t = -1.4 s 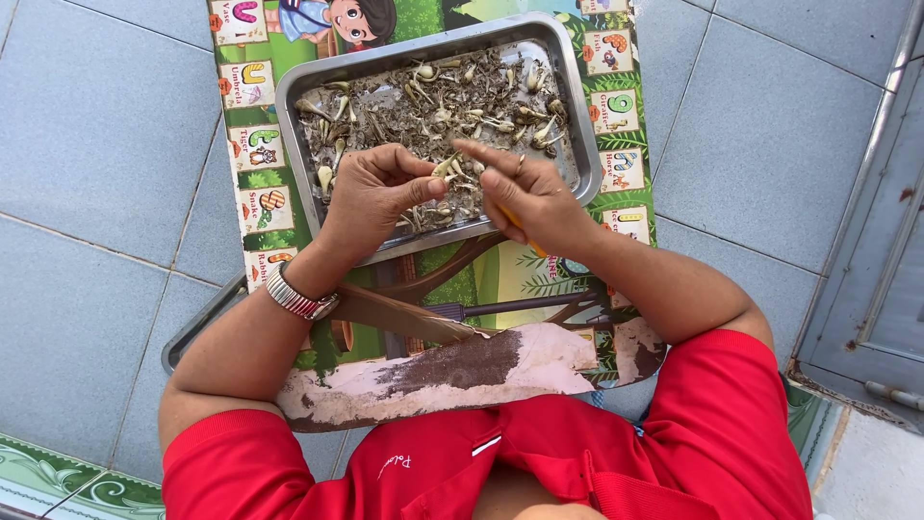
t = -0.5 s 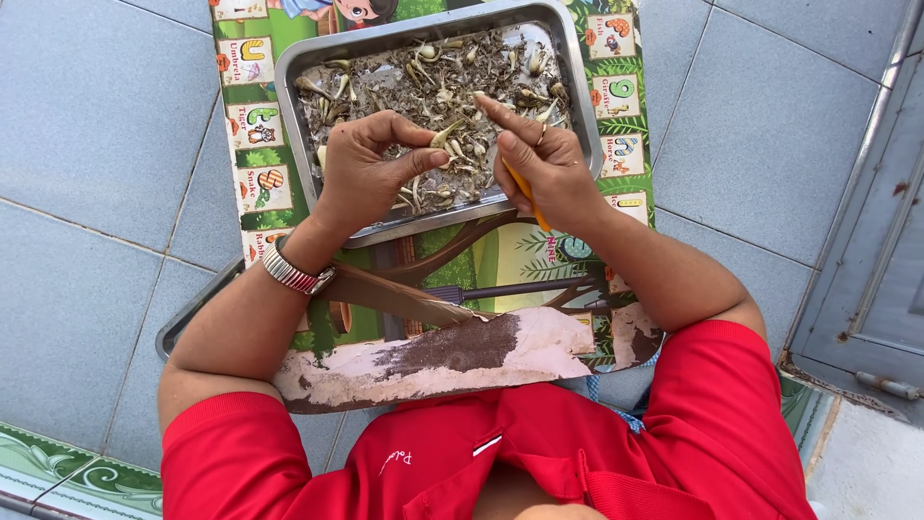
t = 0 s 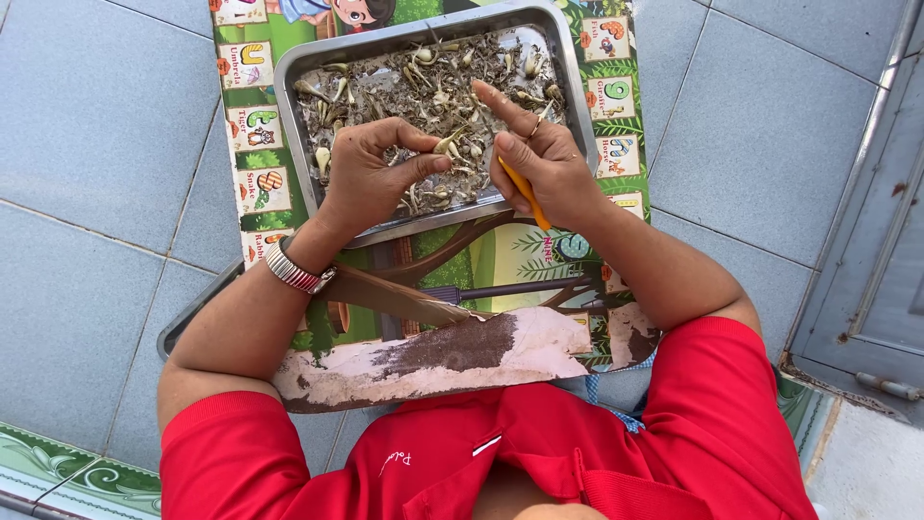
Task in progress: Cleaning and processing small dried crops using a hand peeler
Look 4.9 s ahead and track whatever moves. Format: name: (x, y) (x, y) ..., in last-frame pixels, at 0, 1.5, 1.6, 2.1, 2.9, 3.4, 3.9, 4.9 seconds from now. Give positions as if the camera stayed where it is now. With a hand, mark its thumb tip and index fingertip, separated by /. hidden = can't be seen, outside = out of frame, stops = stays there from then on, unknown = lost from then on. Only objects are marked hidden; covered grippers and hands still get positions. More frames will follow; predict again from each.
orange-handled knife: (501, 156) (501, 157) (487, 183) (474, 164) (469, 128) (476, 130) (465, 130) (475, 144)
small garlic clove: (446, 143) (442, 142) (441, 146) (441, 142) (438, 79) (422, 89) (434, 84) (451, 105)
left hand: (453, 161)/(436, 147) (449, 157)/(434, 145) (450, 162)/(433, 148) (450, 155)/(434, 143) (437, 79)/(435, 71) (426, 107)/(415, 89) (432, 87)/(425, 73) (451, 115)/(443, 96)
right hand: (501, 137)/(477, 87) (497, 138)/(474, 95) (477, 165)/(455, 118) (475, 160)/(451, 125) (470, 115)/(454, 74) (480, 118)/(467, 69) (467, 113)/(450, 83) (477, 126)/(459, 93)

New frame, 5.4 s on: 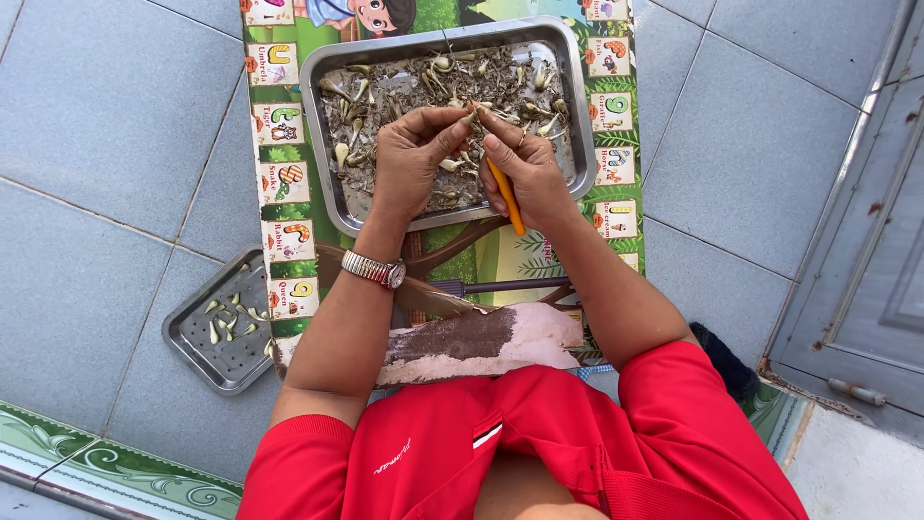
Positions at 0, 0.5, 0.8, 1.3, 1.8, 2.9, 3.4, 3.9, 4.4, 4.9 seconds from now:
orange-handled knife: (487, 153) (487, 154) (488, 154) (476, 153) (482, 159) (487, 164) (489, 156) (495, 151) (501, 142) (505, 138)
right hand: (489, 138)/(476, 109) (488, 139)/(474, 108) (488, 138)/(475, 110) (480, 148)/(468, 109) (486, 149)/(473, 110) (485, 152)/(471, 112) (494, 141)/(482, 104) (498, 138)/(488, 97) (504, 131)/(497, 89) (506, 130)/(499, 87)

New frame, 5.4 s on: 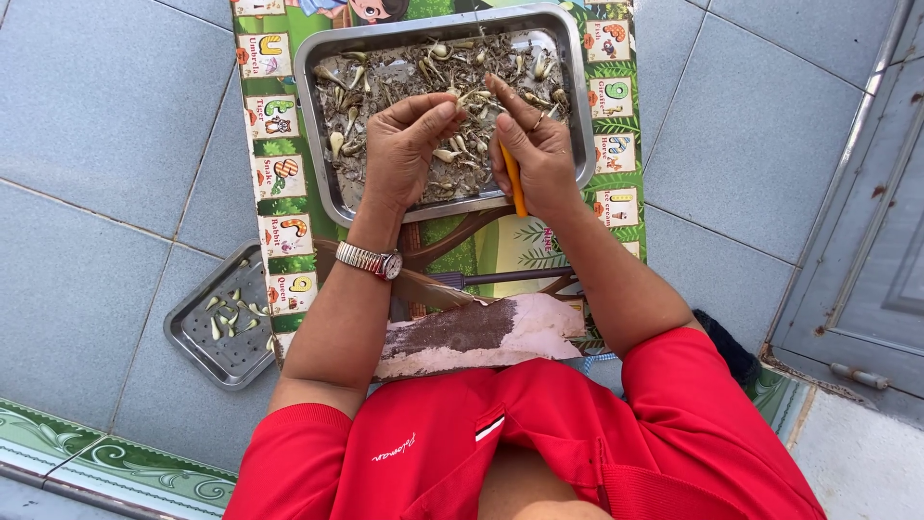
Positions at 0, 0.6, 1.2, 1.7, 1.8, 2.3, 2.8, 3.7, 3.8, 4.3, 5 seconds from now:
orange-handled knife: (500, 133) (474, 144) (475, 149) (523, 110) (507, 120) (506, 118) (504, 121) (496, 126) (485, 146) (490, 129) (485, 143)
right hand: (499, 124)/(491, 78) (474, 144)/(464, 91) (478, 144)/(463, 96) (526, 100)/(518, 61) (511, 117)/(504, 73) (511, 114)/(499, 71) (508, 117)/(500, 73) (501, 122)/(488, 80) (488, 135)/(474, 92) (497, 127)/(487, 82) (488, 132)/(474, 90)

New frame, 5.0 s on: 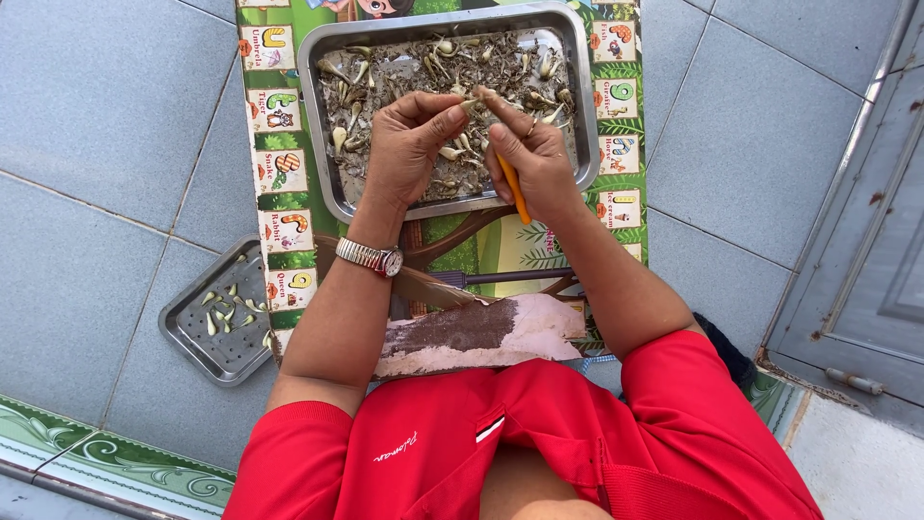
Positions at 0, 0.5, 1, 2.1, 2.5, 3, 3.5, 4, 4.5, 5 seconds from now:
right hand: (495, 131)/(481, 88) (498, 127)/(483, 88) (492, 134)/(479, 91) (492, 132)/(480, 90) (481, 143)/(467, 96) (494, 134)/(481, 92) (501, 125)/(498, 74) (482, 141)/(471, 89) stops

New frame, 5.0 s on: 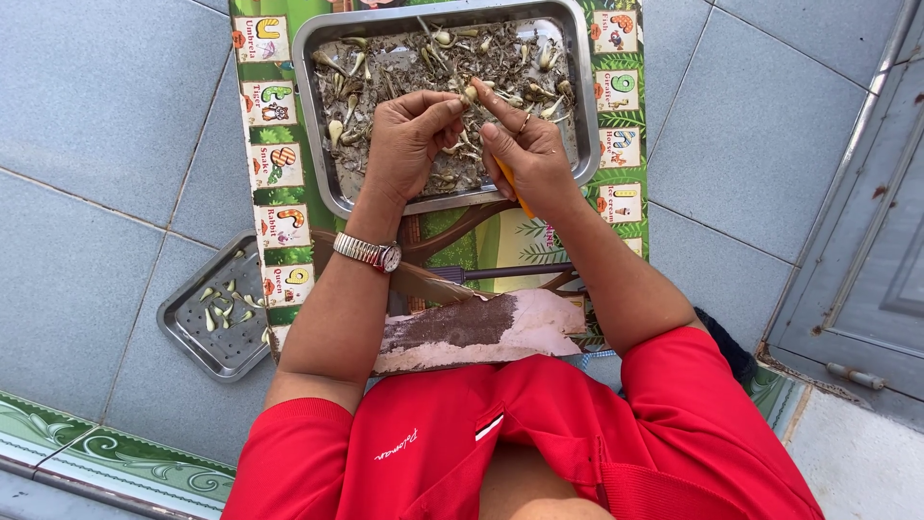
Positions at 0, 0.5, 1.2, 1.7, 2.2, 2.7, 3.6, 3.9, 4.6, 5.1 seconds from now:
orange-handled knife: (481, 127) (478, 130) (482, 137) (477, 135) (480, 161) (511, 119) (498, 142) (506, 127) (475, 157) (475, 157)
small garlic clove: (469, 94) (465, 93) (464, 92) (448, 90) (461, 113) (450, 109) (457, 116) stops
left hand: (460, 104)/(464, 104) (456, 101)/(459, 105) (458, 99)/(458, 106) (441, 100)/(444, 100) (455, 123)/(452, 123) (443, 117)/(442, 117) (450, 125)/(449, 125) stops
right hand: (485, 130)/(474, 83) (482, 132)/(474, 83) (484, 128)/(471, 78) (484, 122)/(467, 87) (476, 148)/(468, 95) (518, 109)/(499, 69) (506, 124)/(484, 85) (509, 116)/(486, 85) (479, 149)/(460, 107) (479, 151)/(463, 106)

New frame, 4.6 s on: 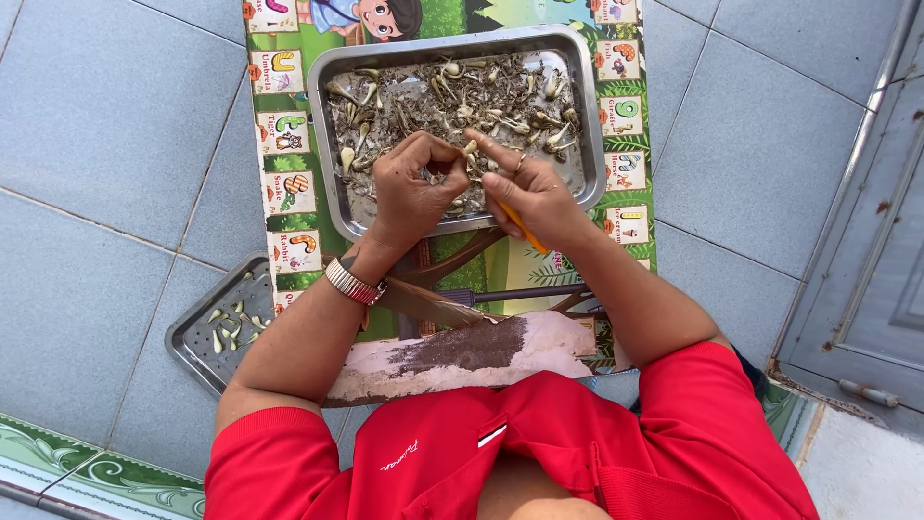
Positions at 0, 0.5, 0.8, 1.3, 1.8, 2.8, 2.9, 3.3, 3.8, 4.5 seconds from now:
orange-handled knife: (484, 183) (484, 184) (512, 151) (489, 184) (487, 181) (505, 165) (515, 150) (515, 150) (508, 155) (484, 178)
right hand: (487, 177)/(469, 136) (487, 178)/(471, 135) (520, 144)/(500, 110) (494, 175)/(476, 131) (490, 170)/(473, 132) (509, 151)/(487, 120) (523, 141)/(504, 103) (523, 142)/(508, 102) (520, 149)/(502, 108) (487, 175)/(476, 130)

